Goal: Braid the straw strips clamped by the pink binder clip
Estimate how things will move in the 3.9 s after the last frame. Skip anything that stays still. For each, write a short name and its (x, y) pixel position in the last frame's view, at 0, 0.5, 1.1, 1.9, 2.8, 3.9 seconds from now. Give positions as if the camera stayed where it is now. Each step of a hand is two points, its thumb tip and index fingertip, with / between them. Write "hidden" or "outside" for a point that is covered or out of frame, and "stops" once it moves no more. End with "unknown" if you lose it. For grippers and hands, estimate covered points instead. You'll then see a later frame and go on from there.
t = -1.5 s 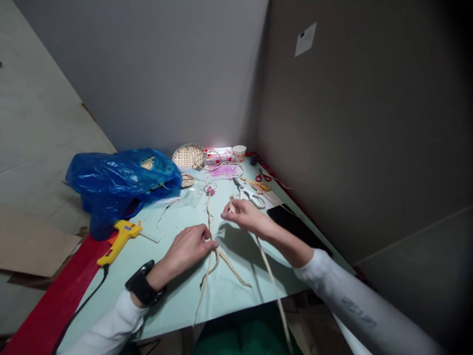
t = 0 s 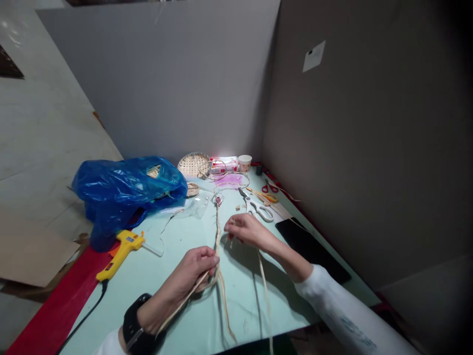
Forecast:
long flat straw strip: (264, 281) (244, 224) (256, 215) (267, 233) (282, 217) (265, 213)
braided straw strips: (217, 254) (206, 245) (201, 231) (188, 236) (190, 181) (211, 194)
pink binder clip: (218, 200) (216, 200) (217, 194) (225, 210) (239, 186) (224, 186)
left hand: (224, 256)/(216, 261) (212, 253)/(202, 260) (205, 241)/(195, 251) (175, 249)/(162, 258) (186, 190)/(179, 193) (212, 202)/(204, 206)
right hand: (225, 227)/(225, 233) (214, 199)/(215, 198) (218, 193)/(218, 194) (226, 219)/(227, 215) (240, 194)/(239, 191) (225, 189)/(225, 192)

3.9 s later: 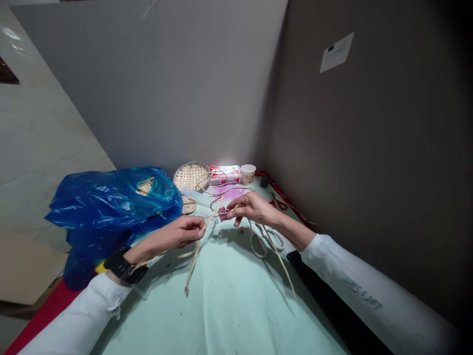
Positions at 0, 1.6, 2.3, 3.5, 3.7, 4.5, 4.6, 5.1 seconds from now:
long flat straw strip: (275, 248) (274, 267) (266, 269) (262, 262) (264, 264) (245, 248) (242, 246) (251, 254)
braided straw strips: (207, 223) (210, 244) (200, 241) (203, 244) (204, 245) (201, 233) (197, 234) (198, 240)
pink binder clip: (223, 214) (217, 221) (208, 238) (205, 235) (208, 232) (202, 216) (198, 215) (203, 226)
left hand: (208, 233)/(198, 237) (218, 257)/(211, 257) (202, 254)/(203, 248) (205, 260)/(207, 242) (206, 257)/(207, 254) (207, 240)/(207, 239) (203, 238)/(202, 238) (202, 249)/(200, 253)
right hand: (225, 216)/(225, 216) (217, 222)/(219, 213) (212, 237)/(215, 241) (211, 237)/(209, 235) (212, 232)/(208, 226) (202, 215)/(198, 210) (200, 213)/(196, 208) (202, 229)/(200, 226)

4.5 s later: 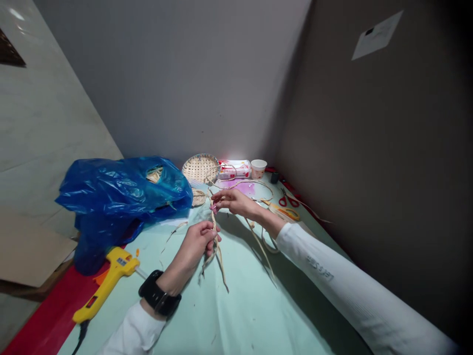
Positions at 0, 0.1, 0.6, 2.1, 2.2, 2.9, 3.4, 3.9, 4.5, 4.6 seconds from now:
long flat straw strip: (258, 242) (255, 240) (264, 248) (272, 237) (272, 235) (269, 232) hidden hidden hidden hidden
braided straw strips: (214, 225) (210, 225) (210, 232) (227, 222) (227, 220) (226, 221) (226, 221) (227, 231) (228, 225) (228, 226)
pink binder clip: (214, 207) (212, 206) (216, 218) (229, 207) (230, 205) (228, 205) (227, 208) (224, 215) (226, 209) (226, 209)
left hand: (221, 231)/(219, 231) (216, 229)/(215, 229) (214, 241)/(212, 244) (231, 233)/(229, 234) (233, 229)/(230, 230) (232, 227)/(229, 231) (232, 225)/(229, 230) (235, 237)/(229, 244) (234, 230)/(230, 234) (235, 231)/(231, 234)
right hand: (215, 207)/(209, 201) (212, 205)/(208, 199) (214, 221)/(212, 218) (231, 207)/(227, 210) (232, 205)/(226, 207) (236, 203)/(228, 208) (235, 205)/(229, 209) (231, 214)/(226, 217) (232, 206)/(227, 208) (232, 207)/(228, 209)

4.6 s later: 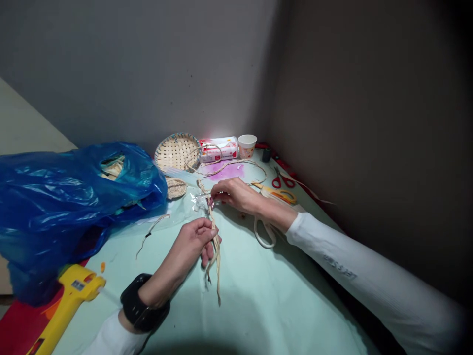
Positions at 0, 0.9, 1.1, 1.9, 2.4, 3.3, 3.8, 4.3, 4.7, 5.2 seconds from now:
long flat straw strip: hidden (271, 246) (279, 302) (294, 305) (235, 227) (224, 234) stops
braided straw strips: (213, 223) (214, 230) stops
right hand: (217, 197)/(213, 200) (229, 187)/(224, 188) (219, 235)/(223, 240) (235, 228)/(233, 230) (228, 223)/(220, 225) (224, 231)/(221, 235) (219, 234)/(220, 237) (215, 232)/(219, 235) (221, 237)/(217, 237) (225, 235)/(223, 237)

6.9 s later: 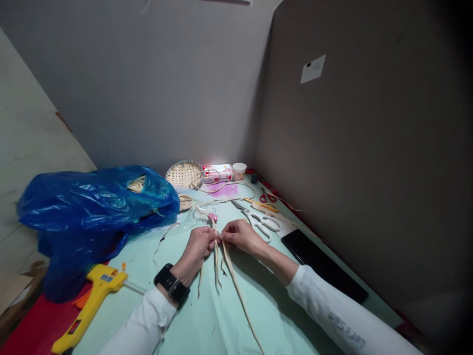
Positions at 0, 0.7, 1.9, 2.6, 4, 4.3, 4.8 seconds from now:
long flat straw strip: (238, 291) hidden (225, 305) (221, 296) (213, 285) (212, 281) (210, 274)
braided straw strips: (217, 237) (218, 236) (217, 234) (216, 236) (219, 230) (225, 224) (222, 224)
left hand: (222, 234)/(216, 238) (223, 234)/(219, 239) (222, 233)/(219, 232) (222, 230)/(219, 236) (218, 227)/(216, 236) (225, 240)/(230, 238) (224, 224)/(224, 229)
right hand: (219, 235)/(221, 241) (224, 240)/(223, 240) (213, 234)/(214, 240) (218, 238)/(220, 240) (222, 227)/(225, 234) (224, 227)/(225, 230) (224, 224)/(227, 230)

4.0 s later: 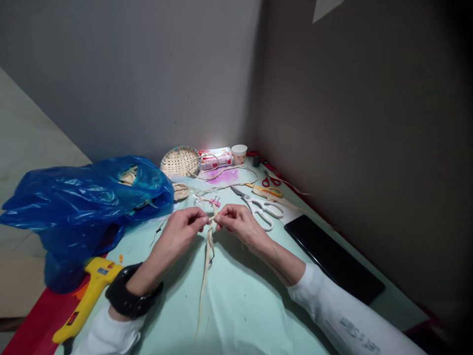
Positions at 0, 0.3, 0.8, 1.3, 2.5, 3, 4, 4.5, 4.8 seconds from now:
long flat straw strip: (204, 281) (203, 277) (201, 270) (184, 279) hidden (184, 284) (188, 271) (188, 277) (187, 279)
braided straw strips: (211, 222) (219, 214) (215, 215) (215, 214) (208, 221) (198, 225) (206, 223) (207, 223) (210, 225)
pink binder clip: (215, 203) (215, 203) (215, 203) (215, 203) (215, 203) (215, 203) (208, 205) (208, 204) (208, 210)
left hand: (210, 218)/(208, 228) (219, 231)/(225, 229) (216, 215)/(218, 220) (219, 218)/(220, 219) unknown
right hand: (214, 218)/(218, 225) (218, 218)/(219, 220) (216, 215)/(220, 221) (215, 217)/(218, 223) (210, 235)/(206, 236) (218, 213)/(218, 219) (210, 200)/(208, 202) (210, 200)/(208, 202) (211, 208)/(209, 210)

